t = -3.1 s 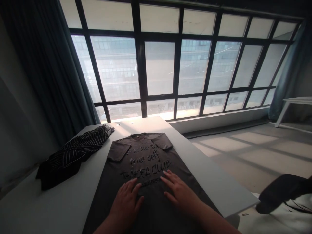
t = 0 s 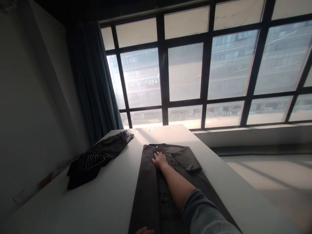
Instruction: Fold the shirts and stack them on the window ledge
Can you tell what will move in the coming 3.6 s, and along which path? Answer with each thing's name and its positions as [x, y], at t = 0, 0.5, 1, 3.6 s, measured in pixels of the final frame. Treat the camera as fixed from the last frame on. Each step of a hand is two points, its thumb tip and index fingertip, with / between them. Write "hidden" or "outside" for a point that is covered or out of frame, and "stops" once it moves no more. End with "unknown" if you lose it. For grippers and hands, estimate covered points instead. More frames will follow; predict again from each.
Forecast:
dark gray printed T-shirt: [168, 187] [169, 193] [174, 203] [161, 210]
right hand: [152, 159]/[154, 154] [153, 158]/[154, 153] [200, 160]/[195, 158] [186, 225]/[173, 212]

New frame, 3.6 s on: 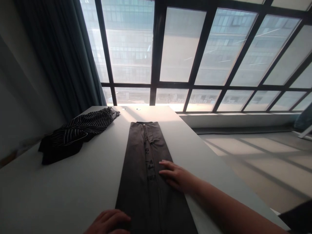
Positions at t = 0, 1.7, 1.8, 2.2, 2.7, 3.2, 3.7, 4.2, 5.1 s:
dark gray printed T-shirt: [148, 174] [148, 181] [149, 183] [148, 164] [147, 162] [146, 160] [147, 161] [146, 170] [145, 165]
right hand: [168, 181]/[158, 174] outside outside/[189, 227] [169, 150]/[168, 152] [164, 154]/[165, 149] [158, 156]/[157, 147] [153, 163]/[155, 153] [151, 180]/[154, 165] [159, 134]/[157, 133]

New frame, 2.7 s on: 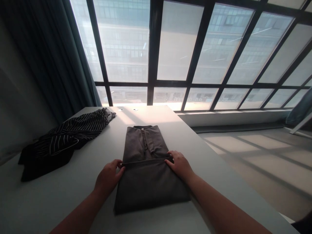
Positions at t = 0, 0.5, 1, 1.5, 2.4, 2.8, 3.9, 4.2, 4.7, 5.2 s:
dark gray printed T-shirt: [148, 170] [147, 169] [148, 169] [147, 181] [146, 173] [146, 171] [148, 185] stops
left hand: [122, 167]/[122, 165] [138, 169]/[138, 160] [140, 176]/[139, 164] [136, 196]/[137, 179] [134, 137]/[134, 133] [134, 131]/[132, 128] [118, 172]/[122, 172] [118, 177]/[123, 178] [146, 164]/[146, 153] [140, 162]/[138, 151]
right hand: [167, 160]/[167, 155] [160, 163]/[159, 152] [155, 172]/[156, 160] [154, 194]/[156, 175] [159, 137]/[158, 136] [159, 133]/[159, 133] [176, 167]/[172, 168] [181, 174]/[171, 173] [150, 162]/[151, 151] [154, 159]/[157, 150]

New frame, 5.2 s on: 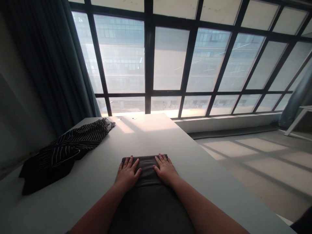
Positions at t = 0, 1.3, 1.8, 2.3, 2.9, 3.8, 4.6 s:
dark gray printed T-shirt: [147, 192] [147, 196] [147, 196] [147, 194] [145, 174] [148, 176] [146, 187]
right hand: [153, 166]/[156, 157] outside/[176, 222] [193, 232]/[176, 216] [189, 215]/[184, 214] [165, 157]/[165, 159] [159, 160]/[158, 158] [158, 162]/[158, 156]

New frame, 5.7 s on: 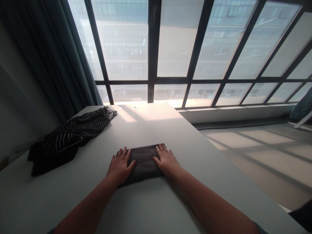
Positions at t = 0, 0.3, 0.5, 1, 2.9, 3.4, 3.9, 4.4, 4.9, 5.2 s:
dark gray printed T-shirt: [144, 164] [142, 164] [142, 165] [137, 174] hidden hidden [173, 115] stops
black garment with white stripes: [83, 129] [83, 129] [83, 129] [83, 129] [83, 129] [83, 129] [83, 129] [83, 129] [80, 127] [84, 122]
left hand: [133, 161]/[130, 150] [125, 155]/[123, 148] [125, 153]/[124, 148] [119, 161]/[119, 156] unknown
right hand: [154, 157]/[157, 146] [158, 154]/[161, 144] [161, 152]/[158, 144] [159, 161]/[153, 151] unknown

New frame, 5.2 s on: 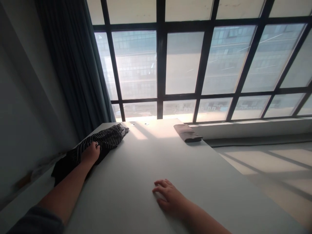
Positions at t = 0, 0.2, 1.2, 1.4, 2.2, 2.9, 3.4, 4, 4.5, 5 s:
black garment with white stripes: [101, 140] [103, 142] [117, 148] [120, 143] [161, 186] [164, 200] [160, 196] [159, 186] stops
dark gray garment with white drawstring: [125, 129] [125, 129] [139, 159] [139, 160] [118, 148] [123, 152] [118, 139] [93, 148] stops
left hand: [99, 145]/[98, 145] [119, 144]/[119, 143] [109, 167]/[110, 168] [123, 158]/[126, 154] [124, 170]/[126, 164] [133, 164]/[133, 157] [113, 136]/[113, 134] [112, 176]/[112, 173] [135, 181]/[134, 182] [132, 186]/[134, 183]
right hand: [160, 203]/[152, 194] [162, 189]/[157, 183] [162, 192]/[156, 185] [160, 187]/[157, 169] [191, 223]/[177, 205] outside/[186, 232] [184, 219]/[177, 216] [167, 182]/[164, 174] [165, 185]/[161, 182] unknown

